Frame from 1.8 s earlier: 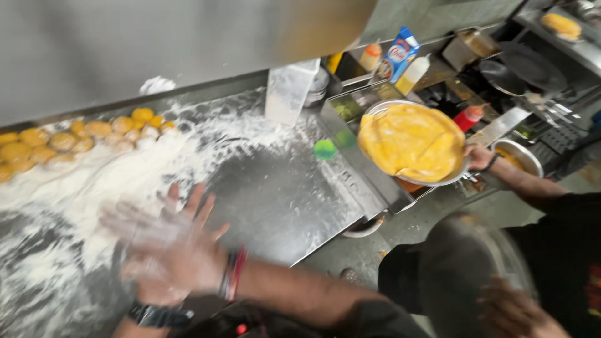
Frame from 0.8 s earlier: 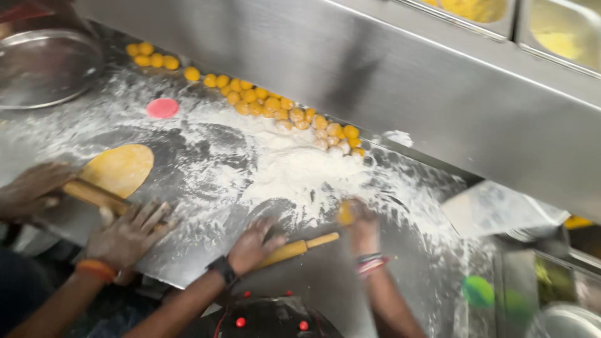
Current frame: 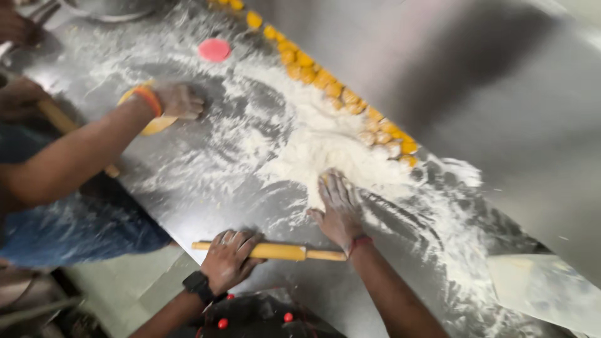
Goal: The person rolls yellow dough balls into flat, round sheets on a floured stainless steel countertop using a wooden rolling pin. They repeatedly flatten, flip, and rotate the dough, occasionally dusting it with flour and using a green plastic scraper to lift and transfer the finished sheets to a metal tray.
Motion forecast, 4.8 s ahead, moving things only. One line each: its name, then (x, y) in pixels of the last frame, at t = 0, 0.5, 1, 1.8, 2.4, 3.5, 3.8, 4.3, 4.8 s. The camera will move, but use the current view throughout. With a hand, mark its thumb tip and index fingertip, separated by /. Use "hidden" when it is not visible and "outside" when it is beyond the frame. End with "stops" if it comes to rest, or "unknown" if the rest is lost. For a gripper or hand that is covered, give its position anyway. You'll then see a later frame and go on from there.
wooden rolling pin: (270, 251) (262, 252) (255, 254) (241, 265) (246, 275) (313, 290) (338, 246) (335, 232) (326, 235)
yellow dough piece: (330, 182) (351, 189) (354, 189) (342, 242) (337, 248) (312, 254) stops
left hand: (261, 262)/(259, 236) (254, 262)/(254, 234) (243, 259)/(251, 232) (221, 262)/(240, 243) (229, 271)/(249, 254) (274, 266)/(290, 247) (290, 234)/(304, 216) (283, 221)/(295, 203) (273, 220)/(287, 205)
right hand: (313, 208)/(322, 178) (322, 199)/(338, 175) (326, 205)/(347, 179) (306, 259)/(328, 237) (302, 250)/(325, 229) (359, 331)/(356, 307) (384, 278)/(378, 261) (381, 271)/(375, 256) (381, 272)/(368, 248)

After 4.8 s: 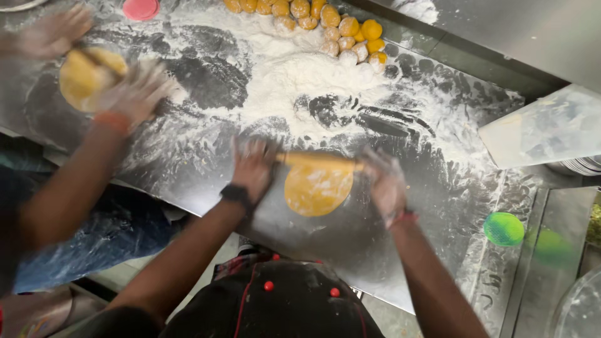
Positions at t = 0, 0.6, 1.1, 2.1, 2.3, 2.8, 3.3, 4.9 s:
wooden rolling pin: (317, 161) (315, 157) (314, 169) (306, 218) (313, 157) (308, 178) (292, 247) (241, 210)
yellow dough piece: (318, 185) (318, 185) (318, 185) (318, 185) (318, 185) (318, 185) (318, 185) (341, 113)
left hand: (264, 165)/(272, 147) (268, 157)/(273, 136) (268, 168)/(273, 146) (250, 210)/(264, 187) (260, 156)/(270, 136) (257, 179)/(267, 158) (258, 234)/(263, 207) (174, 169)/(190, 145)
right hand: (377, 178)/(360, 161) (365, 173)/(356, 162) (369, 189)/(354, 177) (368, 237)/(352, 221) (368, 174)/(354, 161) (358, 191)/(348, 184) (338, 196)/(335, 183) (364, 118)/(361, 121)

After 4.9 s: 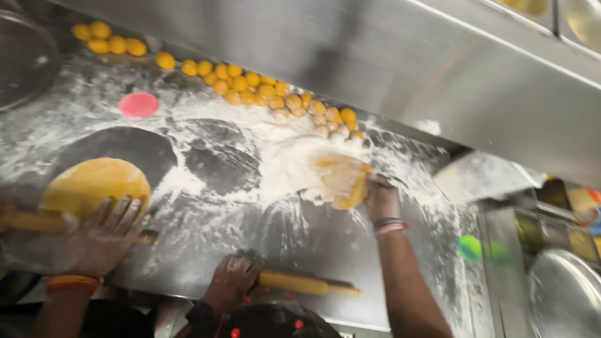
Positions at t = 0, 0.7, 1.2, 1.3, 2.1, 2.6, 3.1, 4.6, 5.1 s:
wooden rolling pin: (291, 283) (304, 292) (320, 298) (316, 299) (334, 278) (346, 253) (342, 216) (333, 259) (334, 280)
yellow dough piece: (342, 180) (368, 236) (400, 246) (390, 237) (359, 246) stops
left hand: (219, 260)/(225, 232) (282, 298)/(286, 269) (296, 303)/(301, 274) (295, 304)/(301, 275) (292, 270)/(304, 251) (309, 259)/(318, 236) (314, 229)/(315, 206) (290, 276)/(295, 246) (293, 295)/(298, 266)
right hand: (363, 182)/(360, 184) (404, 249)/(399, 238) (363, 263)/(363, 234) (347, 256)/(351, 228) (380, 294)/(380, 274) (394, 267)/(388, 250) (390, 227)/(380, 218) (380, 258)/(366, 251) (384, 274)/(372, 265)

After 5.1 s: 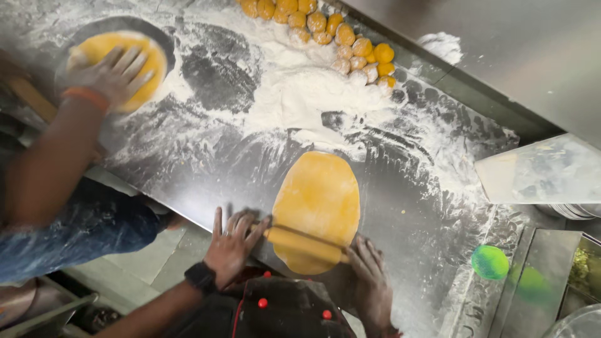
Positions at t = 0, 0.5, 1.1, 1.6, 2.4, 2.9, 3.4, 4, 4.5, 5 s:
wooden rolling pin: (305, 244) (308, 240) (240, 132) (243, 132) (243, 132) (243, 132) (243, 132) (243, 132) (243, 132) (241, 126)
yellow dough piece: (316, 212) (316, 212) (309, 220) (295, 253) (450, 307) (304, 210) (303, 209) (353, 213) (345, 219) (323, 216)
left hand: (247, 240)/(265, 213) (251, 235)/(270, 214) (211, 173)/(199, 152) (250, 208)/(279, 205) (301, 257)/(313, 224) (219, 191)/(211, 152) (268, 247)/(288, 213) (290, 248)/(303, 205) (293, 246)/(300, 206) (225, 152)/(205, 123)
right hand: (360, 263)/(350, 247) (382, 235)/(360, 224) (341, 165)/(345, 163) (321, 220)/(317, 207) (491, 271)/(518, 295) (294, 246)/(307, 220) (324, 254)/(354, 229) (331, 213)/(346, 183) (333, 216)/(342, 182) (283, 239)/(284, 199)

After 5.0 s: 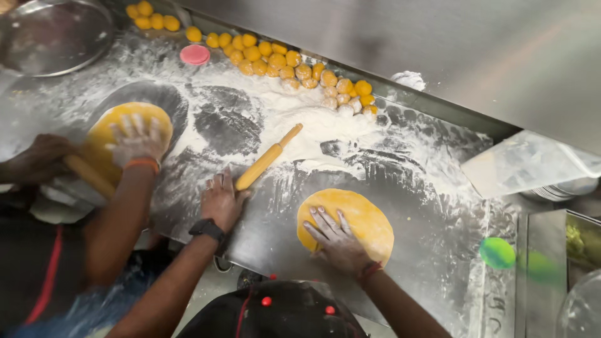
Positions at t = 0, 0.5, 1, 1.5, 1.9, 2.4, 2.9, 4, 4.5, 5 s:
wooden rolling pin: (258, 167) (258, 164) (285, 189) (353, 250) (375, 198) (375, 215) (347, 240) (362, 253) (342, 280) (343, 267)
yellow dough piece: (345, 228) (349, 227) (357, 242) (361, 235) stops
left hand: (250, 191)/(229, 170) (241, 188)/(231, 169) (263, 210)/(262, 192) (311, 235)/(326, 221) (326, 188)/(335, 172) (330, 201)/(345, 183) (294, 226)/(312, 207) (312, 241)/(330, 221) (308, 245)/(326, 233) (313, 234)/(331, 223)
right hand: (312, 258)/(306, 223) (306, 193)/(317, 161) (355, 249)/(373, 221) (405, 276)/(403, 257) (429, 218)/(413, 213) (419, 246)/(411, 237) (387, 266)/(386, 245) (413, 288)/(405, 265) (385, 308)/(387, 286) (389, 300)/(385, 281)

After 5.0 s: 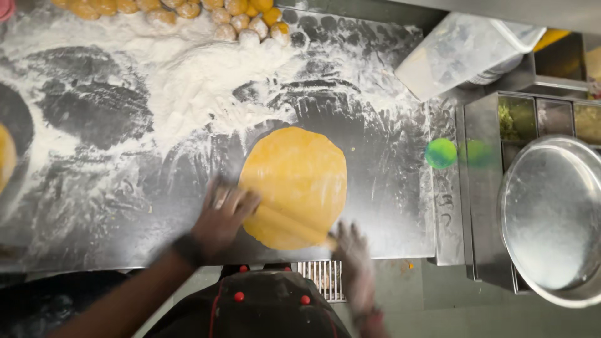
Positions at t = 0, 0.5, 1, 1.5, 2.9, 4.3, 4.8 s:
wooden rolling pin: (289, 223) (317, 179) (301, 202) (313, 192) (305, 164) (297, 176) (291, 235)
left hand: (247, 201)/(263, 185) (274, 164)/(286, 152) (241, 211)/(256, 190) (259, 216)/(262, 191) (245, 122)/(265, 111) (239, 172)/(251, 149) (233, 235)/(248, 208)
right hand: (342, 240)/(335, 223) (369, 212)/(358, 194) (355, 216)/(347, 204) (368, 188)/(358, 178) (332, 210)/(326, 194) (346, 194)/(338, 172) (354, 235)/(342, 222)

